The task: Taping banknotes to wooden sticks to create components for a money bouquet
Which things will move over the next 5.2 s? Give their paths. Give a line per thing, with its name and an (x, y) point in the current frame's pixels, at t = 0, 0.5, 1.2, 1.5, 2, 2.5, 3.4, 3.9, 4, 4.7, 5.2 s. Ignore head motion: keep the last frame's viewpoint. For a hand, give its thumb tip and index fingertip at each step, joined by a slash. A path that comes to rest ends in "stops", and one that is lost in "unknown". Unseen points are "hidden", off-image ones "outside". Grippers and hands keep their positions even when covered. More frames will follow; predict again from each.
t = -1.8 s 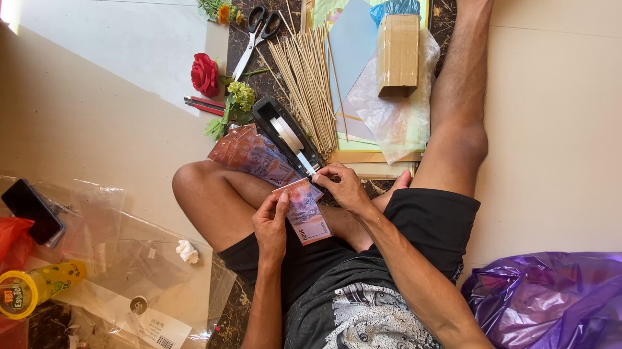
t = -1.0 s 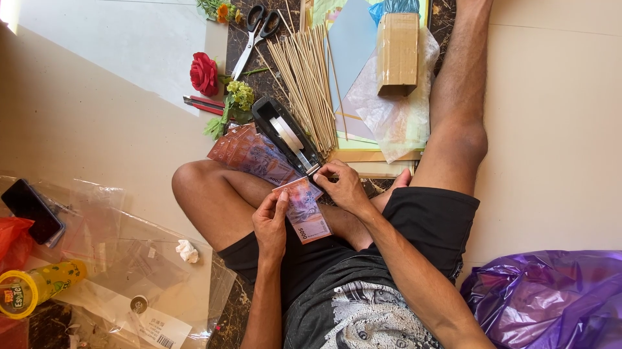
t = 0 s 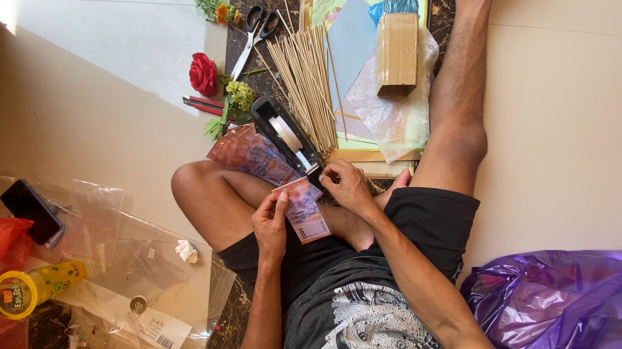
pink 5000 banknote: (304, 210) (298, 200) (302, 202) (302, 201) (301, 201) (301, 200) (268, 183) (248, 161) (252, 160) hidden hidden
left hand: (287, 193)/(292, 195) (281, 194)/(286, 191) (289, 196)/(293, 191) (290, 196)/(294, 190) (291, 195)/(297, 192) (287, 191)/(293, 191) (244, 175)/(250, 172) (224, 161)/(191, 146) (226, 162)/(205, 145) (311, 141)/(260, 127) (307, 136)/(256, 122)
right hand: (322, 178)/(323, 180) (307, 196)/(303, 198) (301, 197)/(298, 198) (301, 196)/(298, 196) (299, 192)/(300, 198) (304, 187)/(314, 190) (312, 181)/(319, 174) (313, 182)/(329, 161) (310, 188)/(323, 158) (308, 185)/(324, 159) (304, 184)/(316, 159)

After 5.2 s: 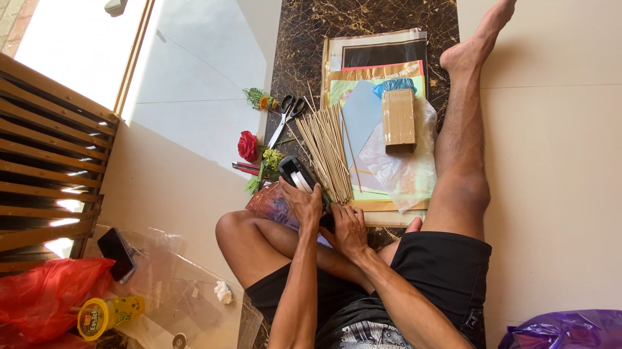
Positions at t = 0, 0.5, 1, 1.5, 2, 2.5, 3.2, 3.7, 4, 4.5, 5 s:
stack of pink banknotes: (273, 206) (273, 206) (289, 211) (290, 210) (291, 209) (298, 214) (294, 209) (340, 173) (376, 193) (375, 194) (377, 199)
left hand: (322, 187)/(281, 177) (294, 175)/(281, 173) (285, 214)/(263, 190) (281, 212)/(267, 187) (279, 216)/(269, 201) (287, 222)/(280, 202) (271, 213)/(273, 199) (331, 193)/(325, 188) (372, 201)/(357, 169) (347, 241)/(350, 233) (363, 201)/(357, 195)
right hand: (320, 228)/(330, 206) (323, 224)/(333, 201) (327, 214)/(338, 195) (331, 242)/(340, 235) (316, 241)/(322, 229) (314, 240)/(320, 226) (313, 242)/(318, 226) (409, 184)/(393, 175) (401, 190)/(405, 198) (393, 190)/(399, 178) (381, 209)/(392, 182)

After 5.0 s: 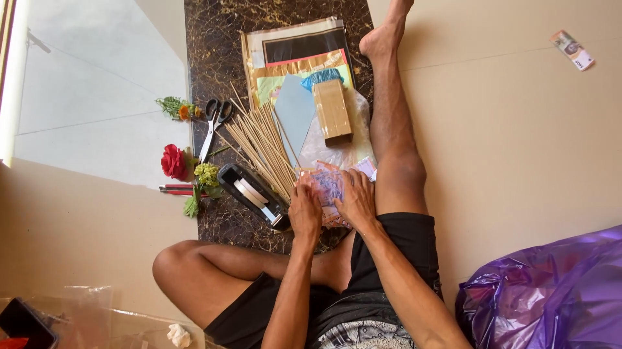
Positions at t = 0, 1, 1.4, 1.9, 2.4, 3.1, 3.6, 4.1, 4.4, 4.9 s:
pink 5000 banknote: (330, 184) (302, 223) (292, 221) (293, 222) (306, 218) (315, 257) (315, 255) (314, 250) stops
left hand: (316, 197)/(310, 192) (277, 218)/(273, 219) (267, 218)/(263, 220) (278, 220)/(274, 219) (310, 226)/(306, 218) (315, 247)/(314, 245) (320, 248)/(316, 246) (316, 245)/(314, 241) (313, 239)/(312, 240) (312, 237)/(311, 237)
right hand: (335, 201)/(341, 173) (321, 222)/(310, 207) (308, 230)/(304, 223) (308, 226)/(304, 210) (306, 221)/(310, 218) (318, 248)/(310, 233) (314, 243)/(317, 245) stops

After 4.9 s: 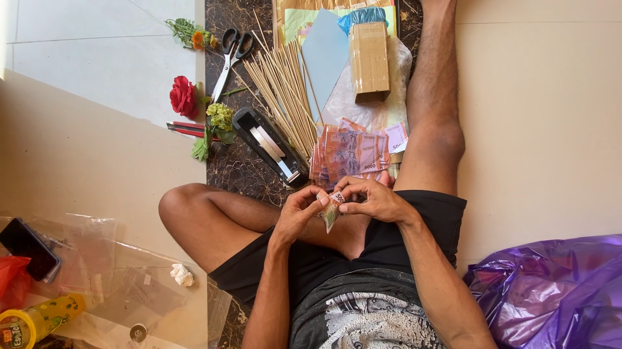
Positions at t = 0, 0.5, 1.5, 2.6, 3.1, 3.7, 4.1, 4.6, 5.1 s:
pink 5000 banknote: (330, 211) (329, 209) (322, 197) (322, 211) (282, 207) stops
left hand: (331, 200)/(330, 200) (329, 199)/(327, 198) (320, 201)/(324, 191) (325, 223)/(321, 219) (284, 209)/(280, 207) (283, 204)/(280, 202) stops
right hand: (337, 210)/(338, 210) (336, 209)/(336, 205) (333, 194)/(334, 198) (330, 217)/(325, 206) (288, 172)/(291, 172) (287, 173)/(291, 175) (295, 180)/(297, 181) (298, 184)/(299, 184) (299, 184)/(299, 184)

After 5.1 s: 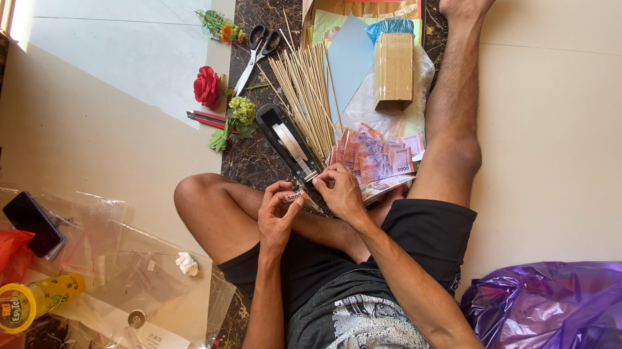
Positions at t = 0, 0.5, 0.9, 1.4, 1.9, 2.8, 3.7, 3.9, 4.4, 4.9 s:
pink 5000 banknote: (301, 199) (301, 199) (301, 200) (301, 199) (301, 199) (302, 199) (303, 199) (303, 200) (310, 205) (313, 210)
left hand: (302, 199)/(298, 197) (303, 200)/(299, 198) (304, 199)/(300, 197) (303, 200)/(299, 197) (306, 199)/(301, 197) (307, 200)/(303, 198) (307, 199)/(303, 197) (307, 200)/(303, 198) (313, 204)/(309, 202) (317, 209)/(312, 208)
right hand: (315, 182)/(315, 182) (315, 182)/(314, 182) (315, 183)/(314, 181) (314, 182)/(315, 180) (317, 183)/(318, 183) (317, 183)/(320, 184) (317, 183)/(320, 183) (321, 185)/(325, 183) (320, 205)/(323, 205) (321, 210)/(326, 211)

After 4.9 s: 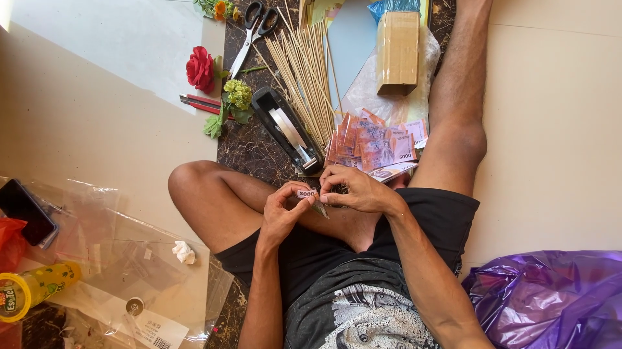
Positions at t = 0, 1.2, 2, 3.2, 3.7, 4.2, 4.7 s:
pink 5000 banknote: (312, 199) (312, 210) (311, 207) (307, 191) (324, 179) stops
left hand: (315, 199)/(311, 197) (312, 209)/(307, 206) (311, 205)/(306, 203) (304, 191)/(301, 188) (316, 191)/(311, 184) (320, 191)/(315, 187) (317, 185)/(317, 187)
right hand: (320, 199)/(325, 200) (317, 207)/(325, 209) (318, 205)/(319, 197) (321, 209)/(320, 194) (336, 187)/(335, 175) (334, 186)/(335, 175) (342, 189)/(340, 183)

